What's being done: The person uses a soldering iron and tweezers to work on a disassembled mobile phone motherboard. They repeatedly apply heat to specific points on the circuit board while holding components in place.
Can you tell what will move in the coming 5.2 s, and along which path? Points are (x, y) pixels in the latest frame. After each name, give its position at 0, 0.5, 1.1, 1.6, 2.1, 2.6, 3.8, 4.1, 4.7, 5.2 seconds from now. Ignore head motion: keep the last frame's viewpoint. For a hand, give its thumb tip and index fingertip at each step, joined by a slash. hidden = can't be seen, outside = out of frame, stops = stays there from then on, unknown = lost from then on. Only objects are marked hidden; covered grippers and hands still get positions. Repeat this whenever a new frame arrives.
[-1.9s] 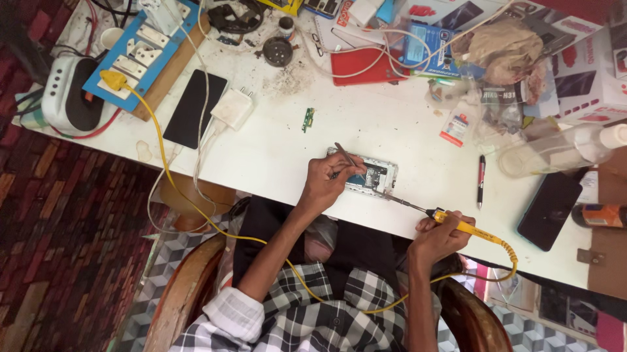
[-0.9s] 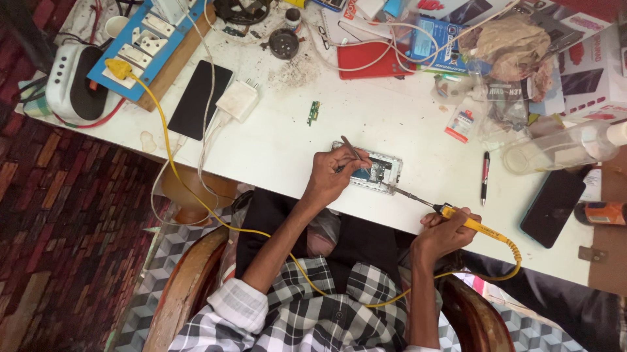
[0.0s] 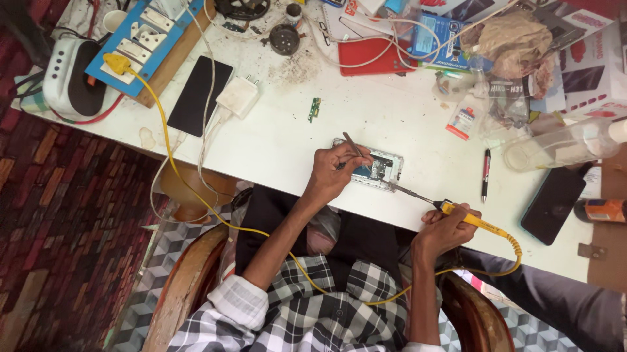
yellow soldering iron: (453, 210) (454, 211) (453, 210) (454, 211) (455, 210) (455, 210) (456, 197) (459, 200) (470, 202) (464, 198)
right hand: (467, 204)/(456, 211) (469, 205)/(457, 212) (468, 203)/(455, 211) (469, 205)/(456, 211) (469, 205)/(458, 211) (469, 204)/(455, 211) (466, 190)/(457, 197) (471, 192)/(461, 198) (492, 196)/(471, 202) (477, 188)/(464, 199)

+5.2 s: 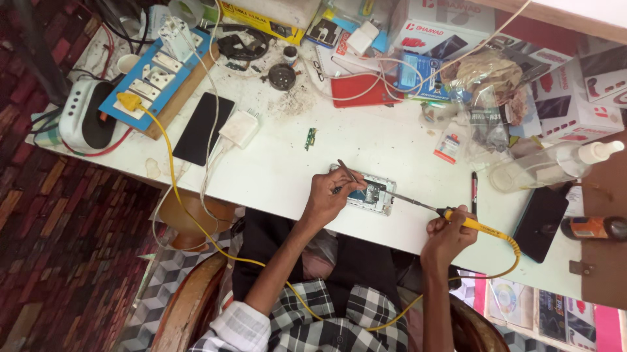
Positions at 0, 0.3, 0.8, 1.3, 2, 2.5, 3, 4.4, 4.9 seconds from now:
left hand: (359, 184)/(362, 180) (359, 183)/(361, 180) (358, 183)/(362, 180) (359, 182)/(362, 178) (358, 184)/(360, 181) (357, 182)/(361, 178) (357, 183)/(360, 178) (359, 184)/(358, 164) (351, 174)/(359, 156)
right hand: (465, 207)/(454, 218) (457, 202)/(448, 214) (453, 203)/(445, 211) (454, 203)/(446, 214) (456, 202)/(446, 214) (455, 203)/(446, 212) (454, 203)/(445, 213) (461, 208)/(452, 213) (449, 203)/(442, 209)

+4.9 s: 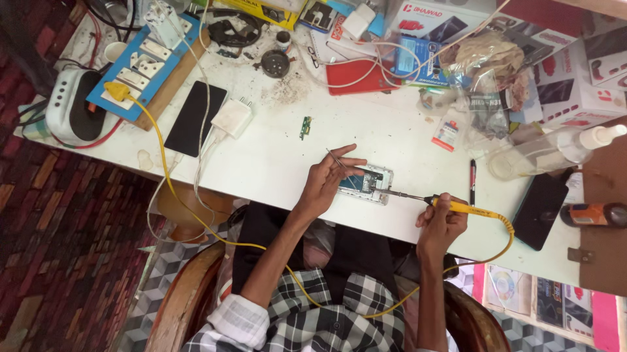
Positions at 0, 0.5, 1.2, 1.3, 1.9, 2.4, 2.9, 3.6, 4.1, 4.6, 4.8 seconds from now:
left hand: (346, 166)/(355, 147) (343, 158)/(349, 140) (351, 159)/(356, 143) (352, 158)/(356, 142) (357, 159)/(364, 144) (354, 163)/(353, 165) (353, 163)/(361, 159) (354, 167)/(355, 169) (358, 169)/(364, 161) stops
right hand: (447, 195)/(441, 201) (449, 194)/(444, 199) (447, 193)/(442, 200) (447, 193)/(442, 200) (447, 195)/(442, 199) (447, 195)/(442, 199) (448, 194)/(443, 198) (447, 193)/(442, 199) (461, 195)/(451, 198) (454, 197)/(447, 201) (455, 197)/(446, 202)

